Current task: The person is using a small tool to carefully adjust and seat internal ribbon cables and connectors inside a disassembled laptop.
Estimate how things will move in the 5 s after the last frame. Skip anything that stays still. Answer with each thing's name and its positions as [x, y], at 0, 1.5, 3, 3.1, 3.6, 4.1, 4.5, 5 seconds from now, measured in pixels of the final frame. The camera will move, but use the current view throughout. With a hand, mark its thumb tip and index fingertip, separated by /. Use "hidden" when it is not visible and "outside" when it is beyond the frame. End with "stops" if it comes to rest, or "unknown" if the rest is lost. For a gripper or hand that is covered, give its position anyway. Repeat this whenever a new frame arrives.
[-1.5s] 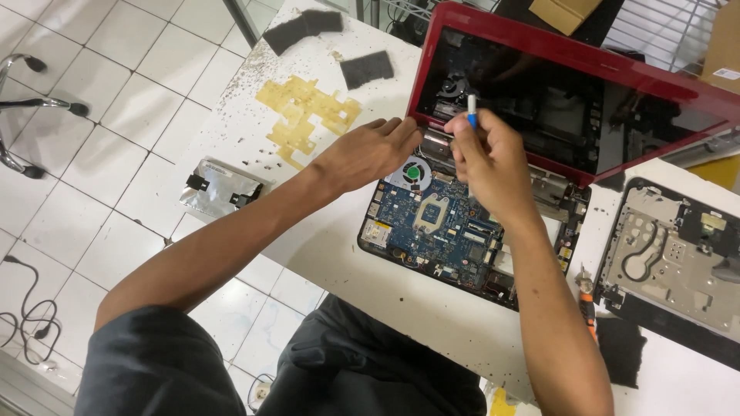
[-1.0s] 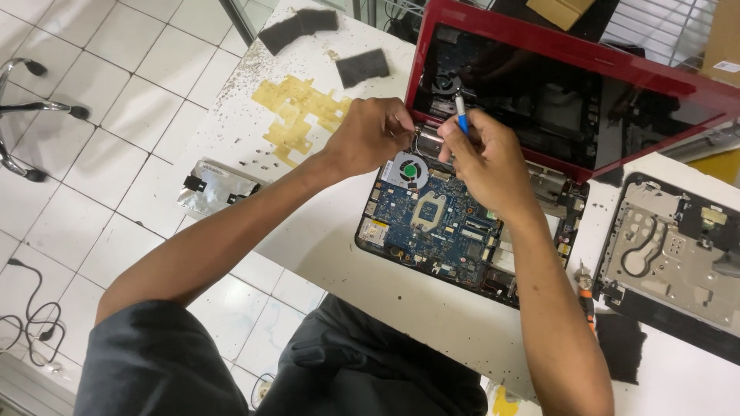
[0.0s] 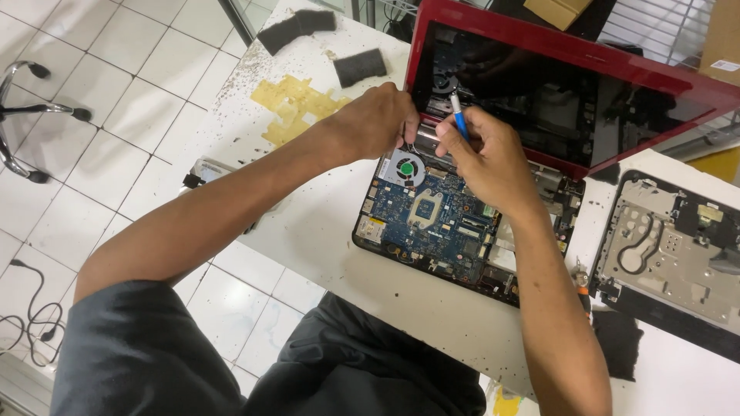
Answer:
blue-handled craft knife: [460, 122] [465, 139] [468, 152] [467, 152] [466, 149] [453, 123] [440, 131] [432, 131]
left hand: [396, 143]/[409, 143] [397, 140]/[402, 142] [397, 143]/[403, 143] [399, 143]/[403, 144] [394, 146]/[401, 146] [367, 130]/[387, 125] [370, 113]/[381, 104] [372, 96]/[384, 92]
right hand: [441, 127]/[439, 136] [460, 109]/[435, 134] [469, 115]/[444, 146] [469, 115]/[444, 145] [466, 115]/[447, 141] [458, 109]/[444, 119] [448, 117]/[439, 125] [441, 124]/[439, 130]

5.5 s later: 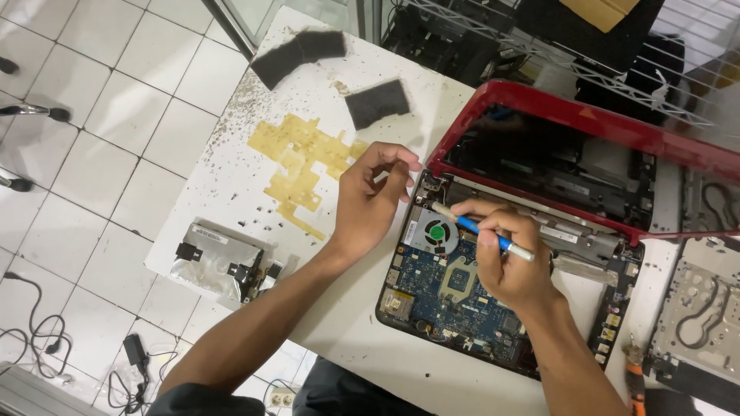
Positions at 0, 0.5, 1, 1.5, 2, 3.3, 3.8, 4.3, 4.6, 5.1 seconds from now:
blue-handled craft knife: [476, 228] [471, 232] [469, 234] [466, 238] [471, 240] [506, 245] [539, 263] stops
left hand: [402, 165]/[416, 164] [396, 163]/[411, 159] [399, 164]/[415, 161] [409, 177]/[422, 169] [411, 180]/[422, 174] [407, 210]/[422, 205] [424, 217]/[435, 218] [414, 206]/[435, 205] [404, 212]/[422, 206] [422, 212]/[441, 206]
right hand: [485, 231]/[481, 227] [480, 235]/[476, 231] [473, 240]/[468, 234] [467, 244]/[465, 239] [473, 243]/[468, 234] [525, 248]/[518, 241] [564, 267]/[548, 257] [568, 259]/[549, 249] [561, 253]/[541, 246] [562, 258]/[541, 251]

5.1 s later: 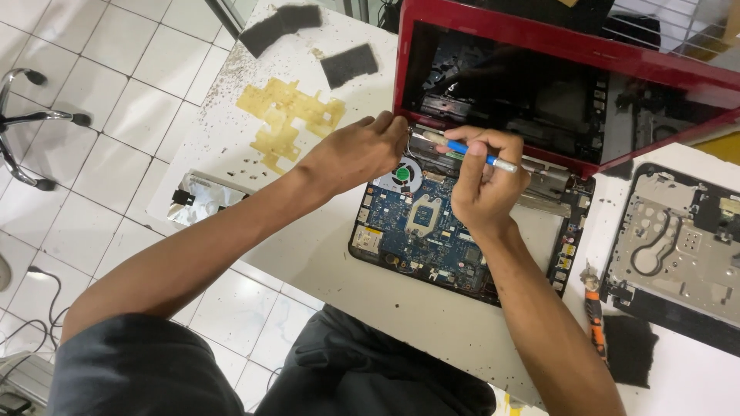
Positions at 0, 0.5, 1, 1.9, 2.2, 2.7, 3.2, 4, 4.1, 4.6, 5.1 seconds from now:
blue-handled craft knife: [462, 149] [462, 149] [461, 149] [417, 159] [420, 147] [416, 146] [403, 133] [423, 127] [423, 127] [424, 128] [423, 136]
thin black and white cable with connector: [407, 146] [407, 144] [406, 144] [396, 133] [395, 128] stops
left hand: [379, 140]/[395, 135] [369, 149]/[397, 137] [368, 142]/[390, 142] [382, 130]/[392, 122] [379, 129]/[389, 120] stops
right hand: [478, 143]/[467, 147] [475, 141]/[465, 144] [475, 142]/[463, 141] [405, 160]/[411, 152] [421, 141]/[422, 141] [415, 149]/[420, 145] [401, 127]/[407, 131] [442, 106]/[431, 128] [444, 108]/[431, 127] [439, 108]/[432, 127] [433, 124]/[433, 133]

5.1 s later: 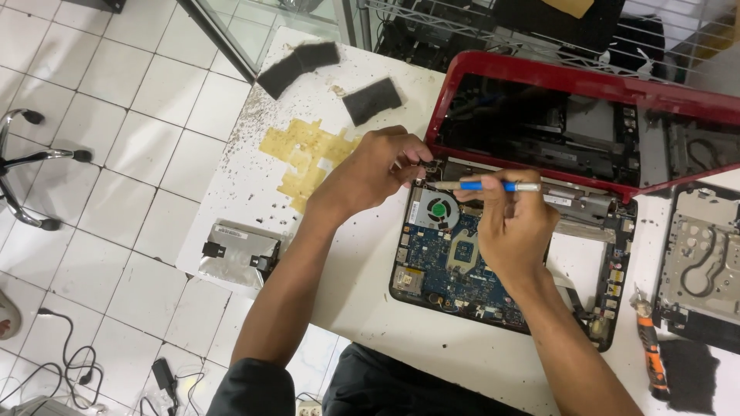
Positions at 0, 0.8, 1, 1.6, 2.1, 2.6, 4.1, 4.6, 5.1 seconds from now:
blue-handled craft knife: [476, 186] [464, 199] [459, 199] [463, 201] [461, 204] [462, 204] [467, 200] [448, 200] [456, 206]
left hand: [418, 174]/[427, 160] [418, 173]/[426, 161] [417, 175]/[424, 161] [416, 175]/[425, 161] [418, 175]/[425, 161] [415, 174]/[424, 160] [415, 167]/[423, 154] [414, 158]/[424, 149] [414, 156]/[423, 148]
right hand: [488, 174]/[485, 182] [459, 199]/[462, 191] [452, 198]/[456, 190] [457, 200]/[460, 192] [454, 207]/[458, 199] [457, 207]/[459, 195] [463, 202]/[465, 197] [443, 221]/[449, 192] [458, 234]/[457, 201]

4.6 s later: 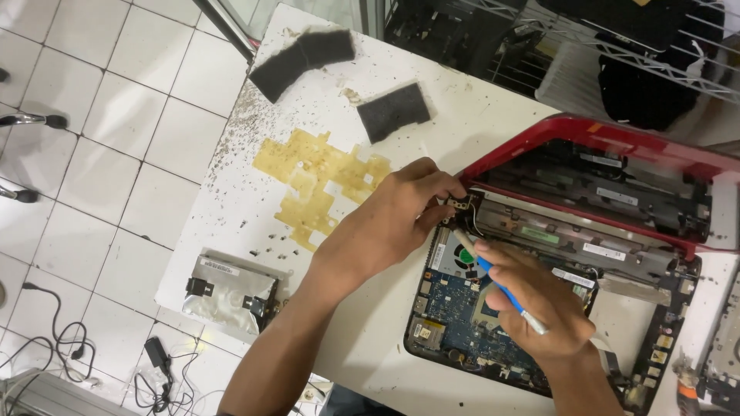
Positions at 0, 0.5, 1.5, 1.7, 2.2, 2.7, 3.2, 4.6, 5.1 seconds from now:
blue-handled craft knife: [491, 273] [499, 277] [500, 277] [501, 277] [510, 271] [515, 265] [517, 263] [507, 263] [501, 264]
right hand: [483, 298]/[494, 264] [500, 313]/[502, 273] [498, 302]/[510, 269] [500, 289]/[508, 268] [507, 275]/[515, 269] [510, 269]/[524, 265] [517, 270]/[525, 261] [511, 269]/[514, 260] [503, 269]/[509, 258]

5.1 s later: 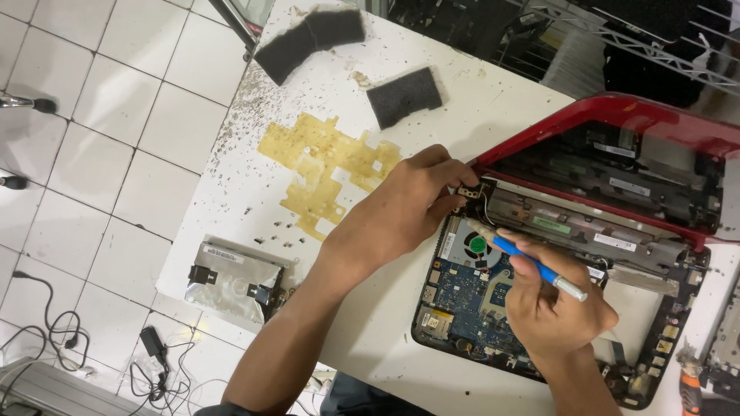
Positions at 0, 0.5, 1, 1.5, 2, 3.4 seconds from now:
blue-handled craft knife: [517, 253] [522, 256] [523, 253] [527, 251] [525, 253] outside
thin black and white cable with connector: [483, 201] [483, 202] [484, 202] [484, 202] [484, 202] [492, 219]
right hand: [519, 258]/[525, 247] [528, 261]/[533, 254] [529, 258]/[533, 251] [539, 251]/[534, 250] [548, 245]/[534, 243] outside

